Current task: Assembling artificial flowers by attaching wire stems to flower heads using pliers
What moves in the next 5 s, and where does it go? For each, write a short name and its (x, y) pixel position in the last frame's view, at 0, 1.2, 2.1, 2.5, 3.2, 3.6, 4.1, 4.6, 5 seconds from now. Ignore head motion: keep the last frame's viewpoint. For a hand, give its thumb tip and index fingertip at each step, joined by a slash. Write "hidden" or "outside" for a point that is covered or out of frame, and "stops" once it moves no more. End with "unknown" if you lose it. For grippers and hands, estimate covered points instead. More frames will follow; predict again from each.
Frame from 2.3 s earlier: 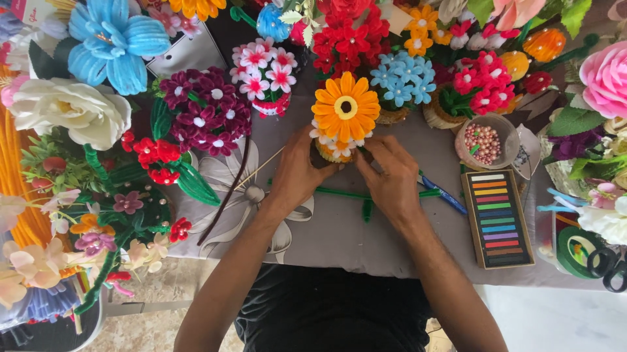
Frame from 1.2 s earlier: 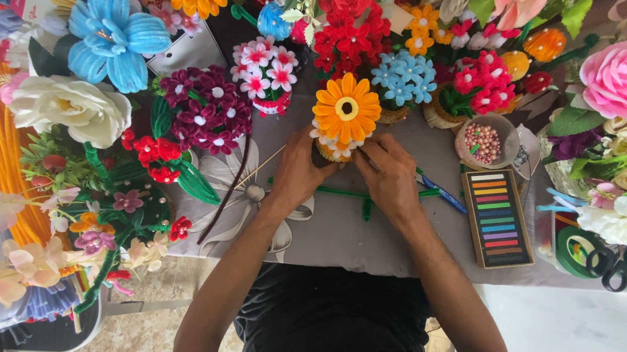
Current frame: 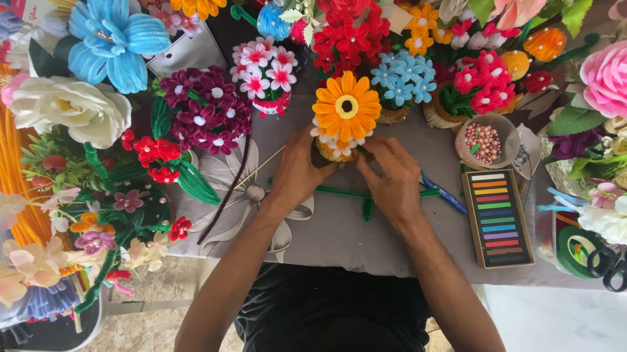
long green pipe cleaner: (345, 192) (345, 192) (345, 192) (345, 192) (345, 192) (345, 195) (351, 190) (360, 190) (356, 185)
left hand: (344, 162)/(323, 119) (343, 163)/(325, 121) (347, 163)/(325, 119) (346, 163)/(324, 120) (319, 175)/(313, 135) (313, 201)/(318, 196) (310, 196)/(314, 194) (309, 200)/(312, 193) (305, 191)/(314, 188)
right hand: (362, 150)/(360, 143) (359, 148)/(354, 143) (361, 151)/(358, 147) (362, 151)/(364, 138) (387, 203)/(384, 194) (388, 203)/(382, 201) (396, 197)/(395, 199) (401, 196)/(400, 195) (389, 196)/(397, 198)

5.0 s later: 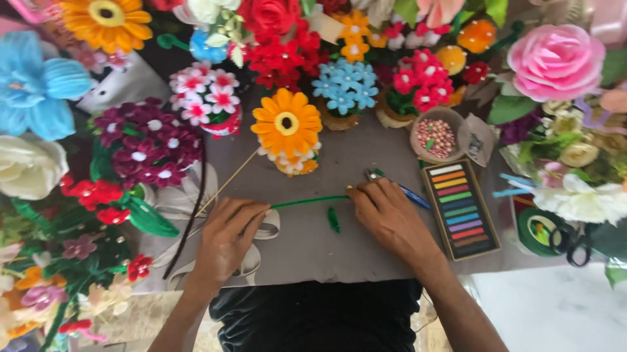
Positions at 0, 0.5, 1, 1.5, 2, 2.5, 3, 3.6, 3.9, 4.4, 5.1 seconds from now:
long green pipe cleaner: (310, 200) (310, 208) (306, 213) (316, 235) (318, 244) (301, 263) (318, 296) (319, 276) (316, 274) (314, 264) (318, 267)
long green pipe cleaner: (308, 200) (291, 206) (277, 217) stops
left hand: (264, 210)/(272, 207) (264, 221)/(272, 214) (256, 234)/(256, 226) (258, 252)/(261, 236) (244, 267)/(250, 254) (221, 247)/(234, 245) (271, 251)/(280, 253) (318, 221)/(326, 212) (319, 220)/(325, 226) (327, 224)/(333, 216) (332, 222)/(333, 211)
right hand: (349, 204)/(357, 205) (353, 201)/(360, 201) (357, 201)/(353, 190) (369, 240)/(361, 230) (388, 251)/(382, 255) (387, 281)/(372, 275) (380, 244)/(378, 246) (328, 227)/(326, 224) (322, 235)/(318, 231) (336, 216)/(336, 215) (337, 210)/(337, 210)

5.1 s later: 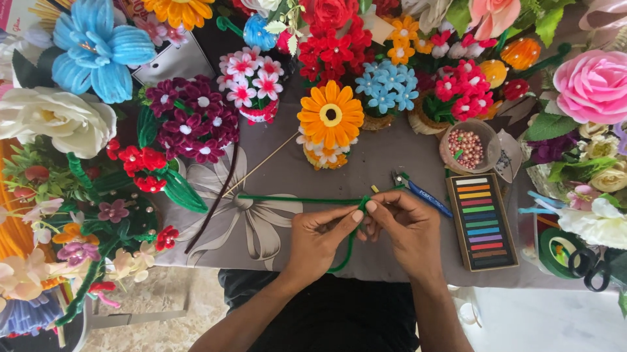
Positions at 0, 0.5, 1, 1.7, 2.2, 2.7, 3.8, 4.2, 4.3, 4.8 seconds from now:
long green pipe cleaner: (346, 257) (341, 249) (334, 251) (328, 262) (324, 265) (322, 268) (305, 271) (330, 222) (331, 222) (347, 214)
left hand: (365, 214)/(366, 205) (360, 209)/(363, 201) (358, 210)/(361, 203) (356, 221)/(363, 214) (354, 224)/(363, 220) (357, 230)/(362, 230) (346, 237)/(354, 228) (344, 222)/(358, 215) (345, 220)/(359, 215) (335, 223)/(343, 222)
right hand: (368, 205)/(368, 205) (370, 199)/(368, 200) (371, 203)/(369, 201) (371, 214)/(368, 208) (369, 218)/(368, 218) (363, 223)/(361, 223) (360, 223)/(356, 223) (359, 215)/(356, 212) (360, 213)/(357, 211) (370, 209)/(366, 206)

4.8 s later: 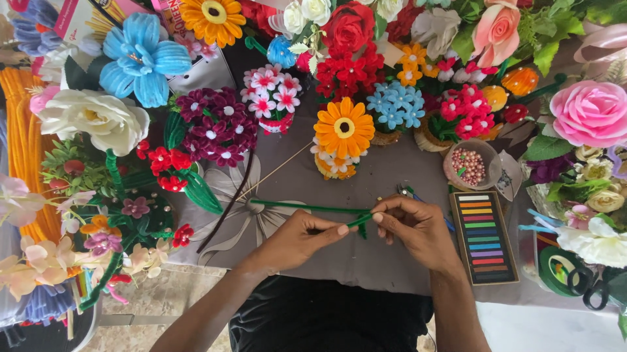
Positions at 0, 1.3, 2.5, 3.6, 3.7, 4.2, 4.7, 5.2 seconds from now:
long green pipe cleaner: (356, 222) (353, 209) (354, 205) (365, 214) (359, 223) (343, 256) (327, 210) (339, 228)
left hand: (345, 229)/(352, 229) (344, 213)/(349, 209) (326, 216)/(335, 225) (355, 230)/(357, 226) (360, 236)/(359, 223) (329, 226)/(335, 232) (283, 209)/(294, 209) (331, 228)/(337, 224)
right hand: (378, 218)/(374, 215) (383, 201)/(380, 198) (397, 195)/(394, 192) (386, 201)/(385, 198) (383, 204)/(381, 201) (402, 199)/(397, 199) (420, 203)/(417, 206) (414, 198)/(410, 199)

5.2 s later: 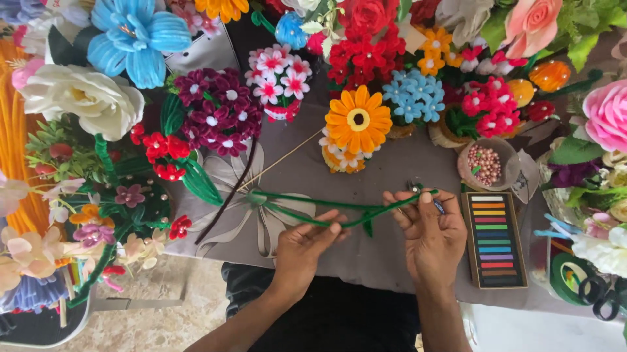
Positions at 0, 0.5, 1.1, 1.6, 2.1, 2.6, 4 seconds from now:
orange daisy in small pot: (356, 128) (356, 128) (356, 128) (356, 128) (354, 124) (341, 104) (333, 94)
long green pipe cleaner: (345, 224) (314, 193) (326, 181) (294, 207) (298, 207) (297, 205) (402, 150)
left hand: (336, 223)/(343, 219) (330, 200)/(331, 201) (332, 209)/(337, 197) (304, 218)/(310, 216) (306, 216)/(312, 213) (306, 217)/(313, 214) (391, 175)/(395, 167)
right hand: (427, 196)/(422, 197) (376, 203)/(373, 193) (343, 204)/(334, 197) (343, 196)/(354, 198) (335, 168)/(360, 146) (320, 146)/(341, 122) (398, 186)/(394, 188)

